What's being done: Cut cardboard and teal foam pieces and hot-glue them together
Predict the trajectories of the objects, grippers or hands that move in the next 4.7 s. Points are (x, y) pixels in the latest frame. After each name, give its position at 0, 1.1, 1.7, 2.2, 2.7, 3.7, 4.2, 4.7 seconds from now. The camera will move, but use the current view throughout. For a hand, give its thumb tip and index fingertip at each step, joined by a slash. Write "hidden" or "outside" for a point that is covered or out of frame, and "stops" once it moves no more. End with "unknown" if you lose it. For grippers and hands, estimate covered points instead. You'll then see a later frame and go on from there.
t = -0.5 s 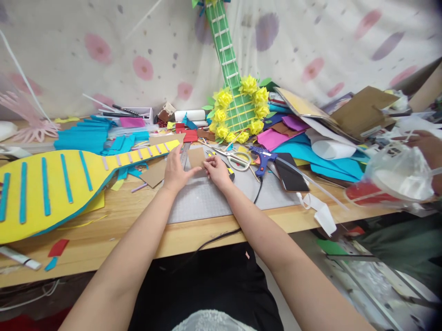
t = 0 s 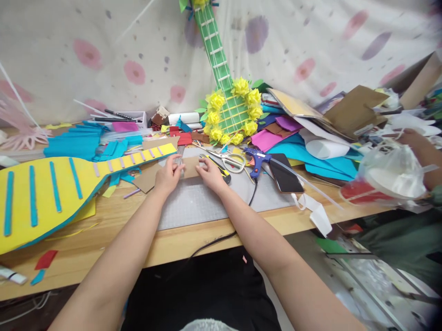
yellow guitar-shaped craft with teal stripes: (56, 188) (46, 202) (46, 202) (47, 204) (49, 206) (32, 195) (30, 183) (36, 194)
small brown cardboard piece: (191, 167) (194, 169) (194, 169) (195, 170) (195, 172) (179, 149) (176, 138) (183, 152)
left hand: (181, 164)/(178, 156) (160, 182)/(161, 168) (188, 180)/(184, 167) (189, 181)/(185, 168) (191, 183)/(187, 171) (178, 161)/(173, 151) (174, 149)/(164, 139) unknown
right hand: (196, 168)/(196, 162) (200, 172)/(202, 163) (197, 173)/(198, 160) (195, 176)/(197, 162) (196, 174)/(195, 164) (200, 169)/(198, 159) (155, 192)/(152, 178) (169, 184)/(167, 183)

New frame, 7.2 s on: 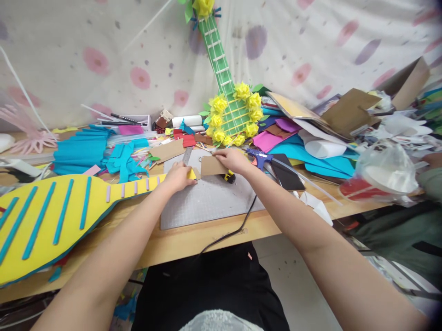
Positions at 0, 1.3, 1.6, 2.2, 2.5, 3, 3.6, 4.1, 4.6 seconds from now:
yellow guitar-shaped craft with teal stripes: (64, 211) (55, 210) (48, 211) (57, 211) (68, 210) stops
small brown cardboard piece: (197, 174) (190, 167) (186, 167) (195, 169) (199, 175) stops
larger brown cardboard rectangle: (213, 165) (209, 146) (203, 148) (196, 158) (204, 162) stops
left hand: (196, 182)/(191, 172) (188, 172)/(182, 165) (184, 173)/(178, 164) (192, 177)/(187, 168) (197, 182)/(193, 173) stops
right hand: (218, 156)/(212, 156) (219, 149)/(214, 140) (214, 148)/(206, 141) (201, 161)/(200, 159) (207, 160)/(207, 158) (201, 164)/(203, 159) stops

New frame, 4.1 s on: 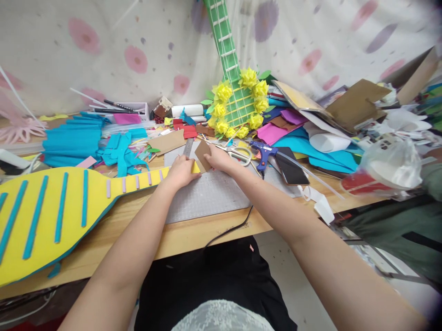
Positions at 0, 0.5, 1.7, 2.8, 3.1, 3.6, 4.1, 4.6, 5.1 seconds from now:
yellow guitar-shaped craft with teal stripes: (61, 208) (61, 208) (41, 214) (51, 208) stops
small brown cardboard piece: (201, 167) (201, 167) (199, 168) (183, 121) (190, 162) (200, 169) (200, 175) stops
larger brown cardboard rectangle: (203, 154) (203, 154) (222, 166) (203, 177) (198, 177) (201, 180) stops
left hand: (200, 175)/(194, 166) (200, 175)/(194, 166) (198, 175)/(193, 166) (187, 127)/(182, 119) (193, 167)/(188, 159) (202, 174)/(197, 166) (203, 177)/(198, 167) (194, 175)/(194, 165) (195, 177)/(195, 166)
right hand: (204, 155)/(205, 151) (204, 157)/(205, 151) (224, 161)/(214, 156) (210, 167)/(197, 168) (206, 165)/(191, 157) (212, 171)/(200, 160) (208, 174)/(199, 165) (207, 174)/(199, 169) (209, 175)/(198, 171)

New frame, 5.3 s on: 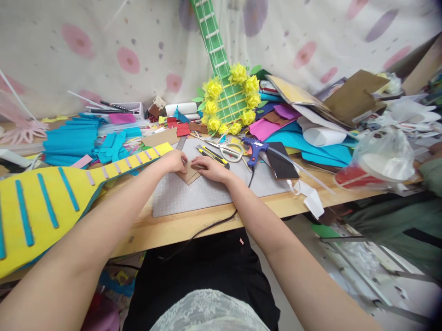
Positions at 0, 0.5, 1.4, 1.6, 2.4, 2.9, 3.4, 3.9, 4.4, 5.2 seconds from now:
larger brown cardboard rectangle: (191, 178) (190, 179) (190, 179) (191, 179) (196, 175) (193, 179) (195, 178) (200, 173) stops
yellow and black utility knife: (215, 157) (215, 157) (215, 157) (215, 157) hidden hidden hidden (208, 156) (206, 160) (206, 155)
left hand: (186, 173)/(187, 163) (185, 173)/(187, 164) (185, 174)/(188, 164) (184, 175)/(186, 160) (185, 176)/(176, 155) (184, 172)/(187, 161) (190, 174)/(192, 170) (190, 175)/(195, 169) stops
right hand: (200, 171)/(189, 167) (198, 171)/(190, 170) (197, 173)/(191, 171) (198, 175)/(188, 164) (195, 158)/(189, 153) (192, 163)/(189, 161) (193, 161)/(192, 159) (207, 160)/(212, 154) (203, 159)/(206, 154) (201, 164)/(203, 156)

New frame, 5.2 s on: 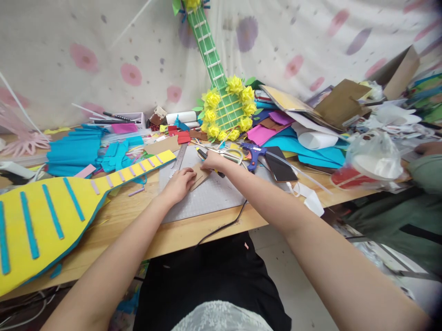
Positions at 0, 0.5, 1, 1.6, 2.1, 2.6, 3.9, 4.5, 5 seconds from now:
small brown cardboard piece: (198, 175) (199, 162) (199, 161) (193, 166) stops
larger brown cardboard rectangle: (201, 181) (202, 167) (202, 166) (196, 171) stops
yellow and black utility knife: (209, 161) (207, 146) (207, 146) (199, 152) stops
left hand: (193, 181)/(198, 176) (194, 168)/(198, 164) (194, 166)/(197, 163) (192, 168)/(190, 156) (177, 163)/(179, 160) (176, 166)/(181, 162) (181, 164)/(184, 163) stops
right hand: (203, 170)/(205, 162) (202, 156)/(207, 146) (206, 153)/(207, 146) (195, 163)/(199, 153) stops

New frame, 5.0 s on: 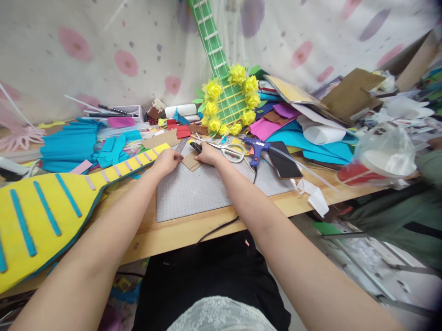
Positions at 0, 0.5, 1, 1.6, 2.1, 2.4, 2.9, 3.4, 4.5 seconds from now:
yellow and black utility knife: (199, 148) (199, 148) (199, 149) (199, 148) (213, 155) (210, 156) (207, 155) (210, 158) (217, 162)
left hand: (179, 161)/(183, 159) (179, 161)/(183, 159) (183, 161)/(184, 157) (195, 162)/(196, 157) (195, 162)/(197, 158) stops
right hand: (195, 159)/(198, 149) (195, 159)/(198, 149) (195, 159)/(198, 149) (194, 160)/(199, 148) (207, 154)/(205, 147) (205, 155)/(200, 149) (204, 156)/(198, 152) (210, 161)/(201, 154) (215, 161)/(205, 157)

